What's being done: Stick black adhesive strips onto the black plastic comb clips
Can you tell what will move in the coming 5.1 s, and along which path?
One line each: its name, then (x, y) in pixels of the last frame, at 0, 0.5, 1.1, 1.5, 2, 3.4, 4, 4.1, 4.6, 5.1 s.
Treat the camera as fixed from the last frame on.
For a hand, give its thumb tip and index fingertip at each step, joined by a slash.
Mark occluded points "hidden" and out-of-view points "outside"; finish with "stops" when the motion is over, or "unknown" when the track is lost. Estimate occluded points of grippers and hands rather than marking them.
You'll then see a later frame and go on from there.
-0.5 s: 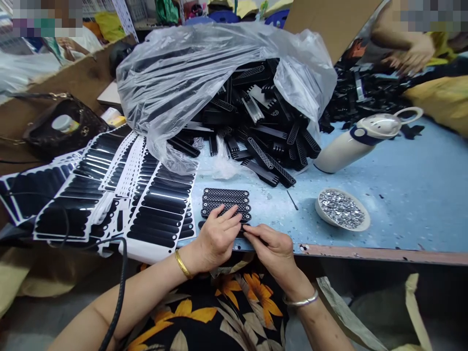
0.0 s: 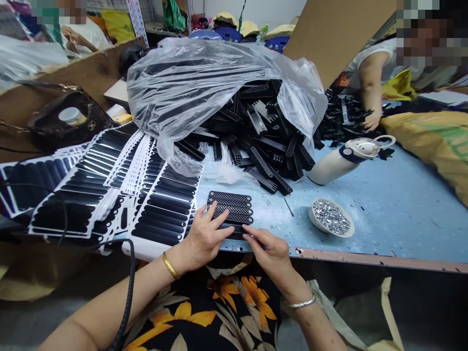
black plastic comb clip: (234, 232) (231, 231) (229, 231) (228, 230) (224, 226) (226, 228) (247, 231) stops
white sheet of black adhesive strips: (165, 207) (165, 207) (165, 207) (165, 207) (167, 209) (172, 215) (184, 206) stops
thin metal pick tool: (289, 207) (289, 207) (289, 207) (289, 207) (289, 207) (289, 207) (280, 213) (280, 215) (281, 217) (274, 240)
left hand: (221, 234)/(233, 228) (218, 235)/(232, 229) (203, 245)/(220, 237) (179, 229)/(191, 220) (123, 234)/(122, 242) (159, 256)/(159, 248) (242, 230)/(243, 233) (241, 229)/(244, 232) (240, 231)/(244, 233) (249, 235)/(251, 233)
right hand: (247, 235)/(240, 227) (261, 229)/(261, 238) (247, 225)/(250, 242) (253, 225)/(250, 236) (236, 221)/(248, 239) (293, 231)/(289, 233) (289, 217)/(277, 211) (287, 217)/(277, 212) (286, 217)/(286, 227) (277, 240)/(271, 243)

